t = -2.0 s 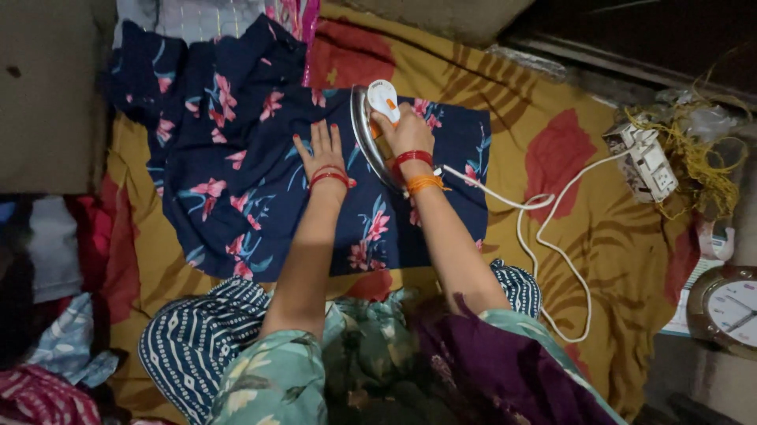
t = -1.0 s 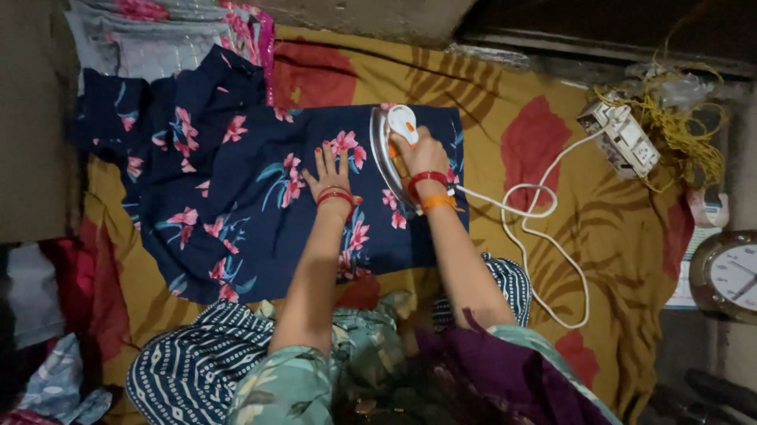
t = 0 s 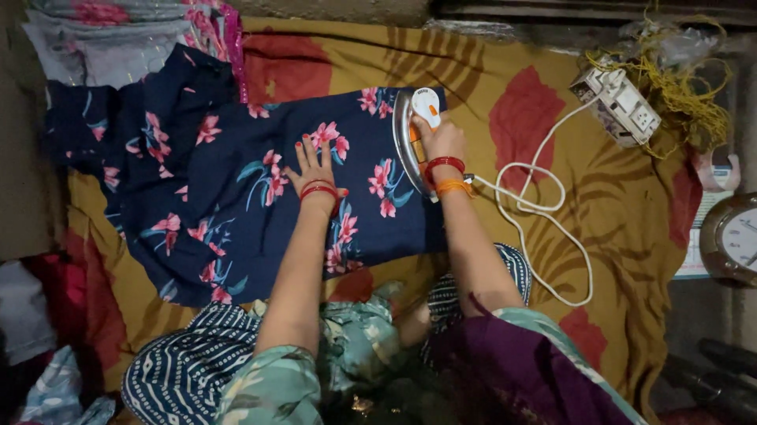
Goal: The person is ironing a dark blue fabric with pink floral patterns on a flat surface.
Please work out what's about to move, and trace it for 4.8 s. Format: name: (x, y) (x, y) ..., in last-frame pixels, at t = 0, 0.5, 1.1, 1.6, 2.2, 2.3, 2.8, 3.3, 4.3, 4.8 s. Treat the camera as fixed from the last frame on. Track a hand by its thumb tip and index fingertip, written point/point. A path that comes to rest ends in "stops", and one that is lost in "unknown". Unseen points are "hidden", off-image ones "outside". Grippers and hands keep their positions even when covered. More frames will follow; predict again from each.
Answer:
orange and white electric iron: (426, 141) (429, 115) (432, 128) (432, 122) (429, 109) (430, 107) (426, 137) (429, 121) (393, 151) (368, 133)
left hand: (347, 196)/(322, 137) (348, 194)/(324, 135) (349, 192)/(325, 134) (349, 192)/(325, 132) (348, 190)/(324, 131) (350, 190)/(325, 131) (349, 193)/(324, 132) (351, 188)/(327, 130) (310, 201)/(294, 174) (306, 203)/(287, 174)
right hand: (414, 118)/(437, 124) (417, 90)/(439, 94) (421, 109)/(444, 115) (420, 101)/(439, 100) (416, 87)/(436, 86) (416, 83)/(435, 82) (413, 117)/(435, 115) (415, 103)/(435, 103) (376, 144)/(395, 133) (352, 118)/(376, 111)

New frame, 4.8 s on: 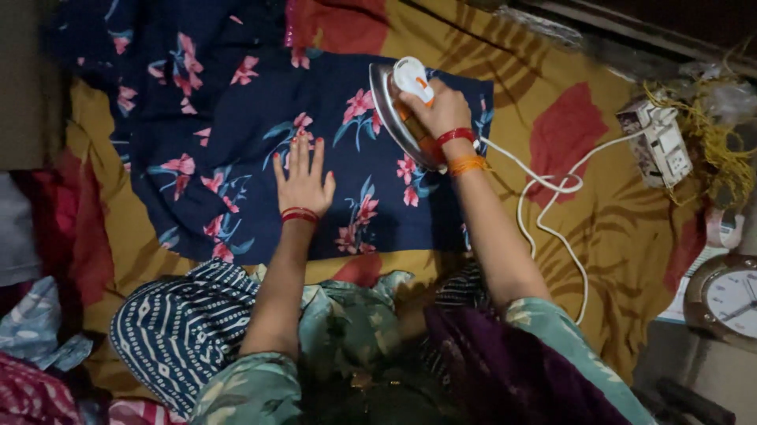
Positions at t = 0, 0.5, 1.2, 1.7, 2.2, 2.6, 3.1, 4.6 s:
orange and white electric iron: (413, 116) (400, 158) (378, 136) (362, 120) (364, 149) (361, 109) (376, 140) (393, 105)
right hand: (402, 96)/(426, 94) (389, 158)/(409, 140) (361, 128)/(386, 117) (347, 101)/(377, 100) (347, 141)/(376, 132) (346, 88)/(377, 90) (361, 121)/(390, 126) (384, 82)/(410, 79)

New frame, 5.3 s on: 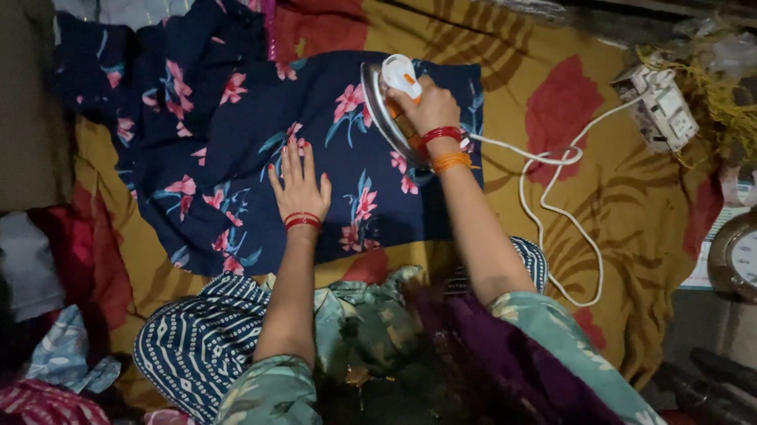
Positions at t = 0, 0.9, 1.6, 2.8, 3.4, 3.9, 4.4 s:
orange and white electric iron: (400, 110) (443, 112) (458, 91) (464, 102) (457, 94) (445, 120) (434, 84)
left hand: (325, 177)/(305, 145) (385, 153)/(371, 118) stops
right hand: (389, 91)/(419, 92) (434, 96)/(457, 103) (453, 68)/(476, 77) (459, 78)/(478, 81) (450, 70)/(471, 76) (438, 103)/(459, 109) (428, 60)/(446, 66)

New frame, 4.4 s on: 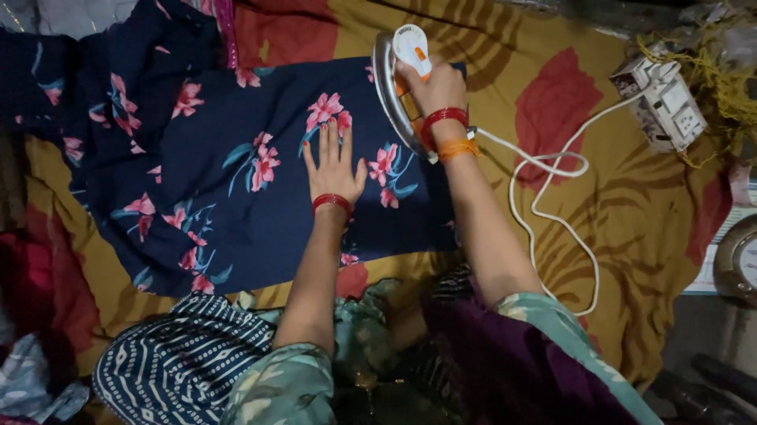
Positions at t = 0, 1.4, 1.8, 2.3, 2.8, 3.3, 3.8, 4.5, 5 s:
orange and white electric iron: (409, 90) (383, 131) (363, 107) (357, 148) (341, 119) (333, 145) (328, 141) (330, 117) (357, 141)
left hand: (362, 162)/(345, 126) (305, 142)/(286, 102) (307, 139)/(287, 101) (308, 171)/(286, 138) (308, 167)/(285, 133) (306, 166)/(272, 135) (305, 165)/(271, 133) (305, 166)/(284, 134) (302, 165)/(282, 133)
right hand: (400, 65)/(422, 69) (365, 124)/(388, 107) (347, 91)/(375, 67) (339, 143)/(364, 125) (320, 106)/(350, 92) (311, 137)/(342, 121) (307, 135)/(335, 114) (311, 107)/(344, 93) (341, 125)/(371, 120)

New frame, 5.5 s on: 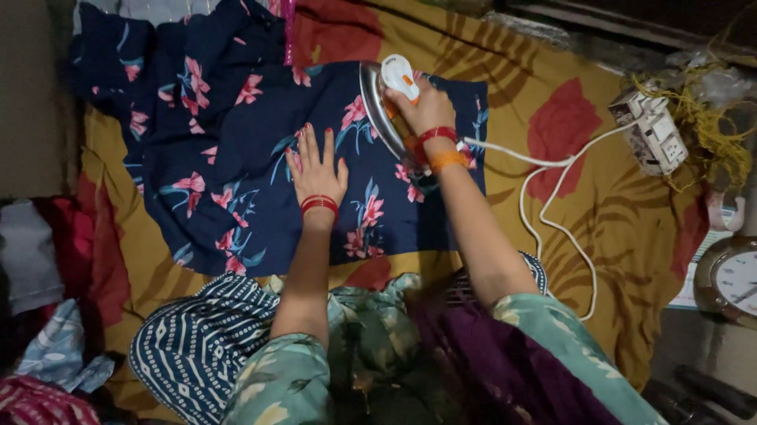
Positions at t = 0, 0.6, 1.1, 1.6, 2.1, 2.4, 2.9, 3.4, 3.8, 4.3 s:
orange and white electric iron: (397, 111) (413, 118) (426, 124) (438, 111) (456, 131) (465, 117) (469, 108) (488, 114) (525, 108) (572, 97)
left hand: (341, 161)/(327, 129) (342, 161)/(328, 129) (342, 162)/(329, 130) (343, 161)/(330, 129) (344, 160)/(331, 127) (348, 161)/(332, 130) (406, 173)/(400, 139) stops
right hand: (387, 90)/(414, 79) (405, 98)/(431, 101) (417, 103)/(441, 107) (431, 89)/(456, 93) (450, 111)/(471, 114) (457, 92)/(480, 99) (459, 90)/(480, 94) (479, 101)/(502, 108) (530, 108)/(540, 99) (574, 111)/(589, 108)

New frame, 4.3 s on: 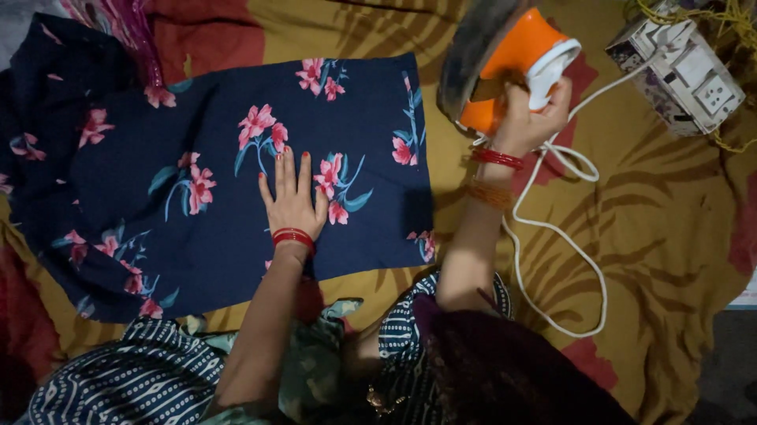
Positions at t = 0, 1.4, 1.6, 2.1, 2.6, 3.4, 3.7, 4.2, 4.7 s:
orange and white electric iron: (505, 68) (519, 139) stops
dark blue fabric with pink flowers: (169, 182) (169, 182) (169, 182) (169, 182) (169, 182) (169, 182) (169, 182) (191, 180) (188, 214)
left hand: (320, 191)/(304, 154) (329, 227)/(309, 196) (323, 248)/(305, 214) (274, 264)/(261, 232) (265, 282)/(240, 250) (242, 219)/(235, 206) (230, 180)/(215, 161) (212, 167)/(203, 157) (219, 249)/(215, 241)
right hand: (517, 85)/(535, 79) (357, 204)/(365, 175) (361, 206)/(377, 170) (375, 235)/(374, 215) (384, 237)/(373, 218) (401, 189)/(406, 178) (418, 143)/(442, 121) (423, 134)/(430, 135) (429, 197)/(445, 192)

